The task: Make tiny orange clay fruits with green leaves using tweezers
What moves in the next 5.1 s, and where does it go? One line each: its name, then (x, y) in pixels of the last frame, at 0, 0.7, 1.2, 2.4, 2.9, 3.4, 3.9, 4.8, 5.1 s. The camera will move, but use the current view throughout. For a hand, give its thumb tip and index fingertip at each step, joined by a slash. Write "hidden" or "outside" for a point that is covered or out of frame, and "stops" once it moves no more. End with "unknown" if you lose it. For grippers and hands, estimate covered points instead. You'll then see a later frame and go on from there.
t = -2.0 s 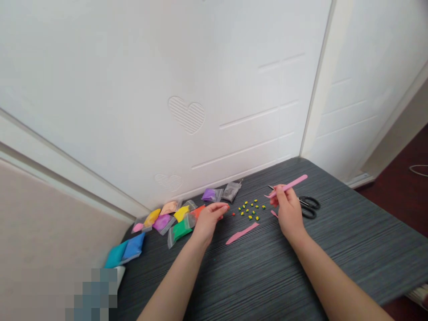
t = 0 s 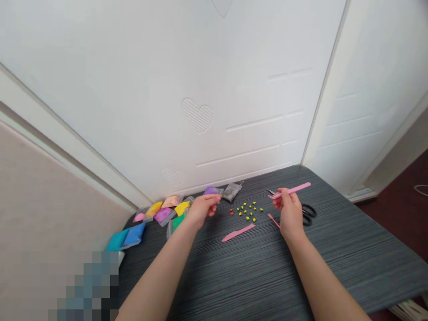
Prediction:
pink tweezers: (291, 191) (250, 208) (234, 219) (243, 213) (242, 213) (230, 256) (237, 261) (231, 264) (231, 264)
bag of orange clay: (200, 211) (200, 211) (200, 211) (200, 211) (200, 211) (208, 208) (200, 212) (207, 233) (212, 235)
bag of green clay: (177, 224) (180, 225) (168, 228) hidden hidden (160, 232) stops
left hand: (221, 199)/(223, 198) (185, 230)/(182, 214) (171, 233)/(168, 216) (188, 213)/(184, 222) (181, 211)/(184, 212) (198, 219)/(207, 215) (182, 219)/(187, 220) (192, 235)/(198, 235) (191, 229)/(192, 233)
right hand: (284, 189)/(278, 190) (251, 211)/(248, 205) (239, 219)/(239, 214) (246, 213)/(244, 210) (246, 216)/(244, 211) (232, 237)/(241, 248) (236, 237)/(244, 245) (205, 252)/(199, 222) (208, 252)/(208, 230)

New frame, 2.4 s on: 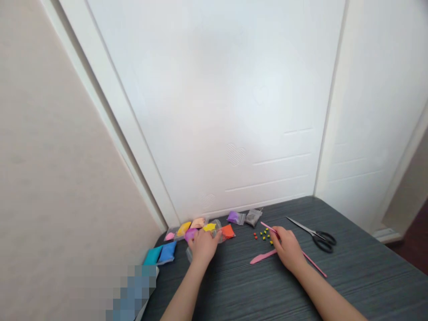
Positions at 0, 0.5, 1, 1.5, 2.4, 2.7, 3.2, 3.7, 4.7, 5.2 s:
pink tweezers: (273, 230) (272, 230) (266, 267) (272, 275) (276, 258) stops
bag of orange clay: (227, 232) (227, 232) (235, 228) (230, 230) (240, 249) (243, 252) (245, 248) (244, 247) (246, 242) (249, 244)
left hand: (221, 229)/(216, 239) (213, 227)/(214, 230) (230, 236)/(236, 233) (220, 233)/(221, 235) (233, 244)/(236, 246) (230, 241)/(230, 245) (174, 206)/(171, 203) unknown
right hand: (274, 232)/(271, 230) (274, 235)/(271, 231) (264, 252)/(272, 265) (266, 255)/(274, 264) (241, 265)/(236, 235) (243, 264)/(242, 245) (246, 257)/(245, 240) (246, 255)/(243, 239) (247, 252)/(246, 237) (251, 252)/(248, 238)

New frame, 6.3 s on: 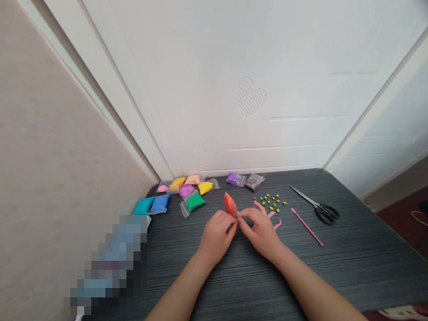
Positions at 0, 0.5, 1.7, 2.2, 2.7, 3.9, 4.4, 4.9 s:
bag of orange clay: (231, 207) (229, 205) (228, 206) (229, 207) (230, 206) (232, 208) (231, 221) (233, 220)
left hand: (237, 224)/(238, 227) (236, 225)/(239, 225) (235, 225)/(238, 226) (235, 225)/(238, 227) (236, 225)/(240, 228) (232, 224)/(234, 228) (226, 224)/(232, 205) (229, 225)/(233, 213)

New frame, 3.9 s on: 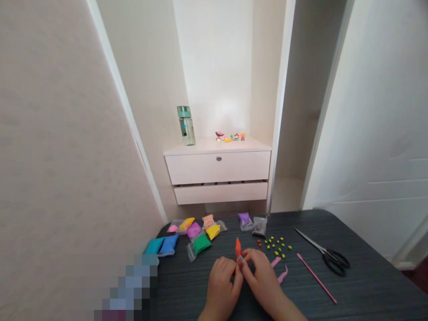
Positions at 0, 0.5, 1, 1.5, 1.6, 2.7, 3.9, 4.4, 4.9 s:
bag of orange clay: (238, 251) (238, 265) (239, 264) (236, 262) (236, 262) (233, 261) (242, 259) (243, 257) (244, 255)
left hand: (238, 269)/(240, 275) (233, 269)/(239, 248) (235, 271)/(239, 256) (232, 270)/(236, 252) (232, 270)/(237, 252) (230, 266)/(228, 241) (213, 225)/(206, 217) (201, 227)/(192, 220) (237, 241)/(236, 227)
right hand: (244, 261)/(244, 266) (245, 264)/(246, 269) (250, 258)/(250, 265) (247, 264)/(243, 264) (246, 266)/(240, 263) (245, 269)/(239, 257) (250, 265)/(243, 252) (251, 264)/(244, 252) (255, 259)/(247, 247)

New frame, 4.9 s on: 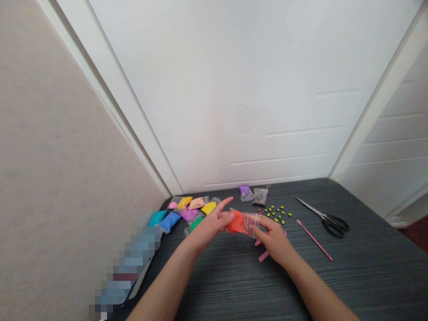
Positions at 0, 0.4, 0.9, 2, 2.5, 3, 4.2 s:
bag of orange clay: (241, 223) (238, 226) (239, 232) (247, 225) (243, 226) (241, 229) (240, 229)
left hand: (232, 211)/(233, 197) (236, 224)/(238, 223) (239, 229)/(240, 229) (174, 192)/(179, 180) (223, 206)/(226, 201) (237, 229)/(241, 228) (238, 231)/(242, 232)
right hand: (252, 227)/(244, 216) (246, 233)/(240, 222) (245, 233)/(239, 228) (252, 227)/(246, 225) (251, 229)/(244, 225) (247, 235)/(238, 226) (246, 237)/(239, 233)

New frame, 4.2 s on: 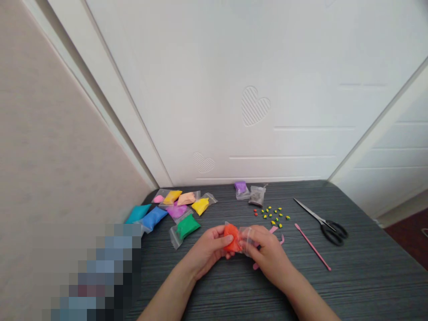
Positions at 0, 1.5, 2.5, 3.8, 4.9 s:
bag of orange clay: (235, 239) (230, 239) (215, 225) (212, 214) (213, 216)
left hand: (233, 243)/(237, 242) (225, 235)/(230, 232) (212, 223)/(215, 220) (221, 228)/(221, 216) (237, 256)/(240, 258)
right hand: (241, 249)/(234, 244) (245, 245)/(236, 238) (272, 218)/(263, 215) (271, 218)/(263, 213) (277, 215)/(267, 218)

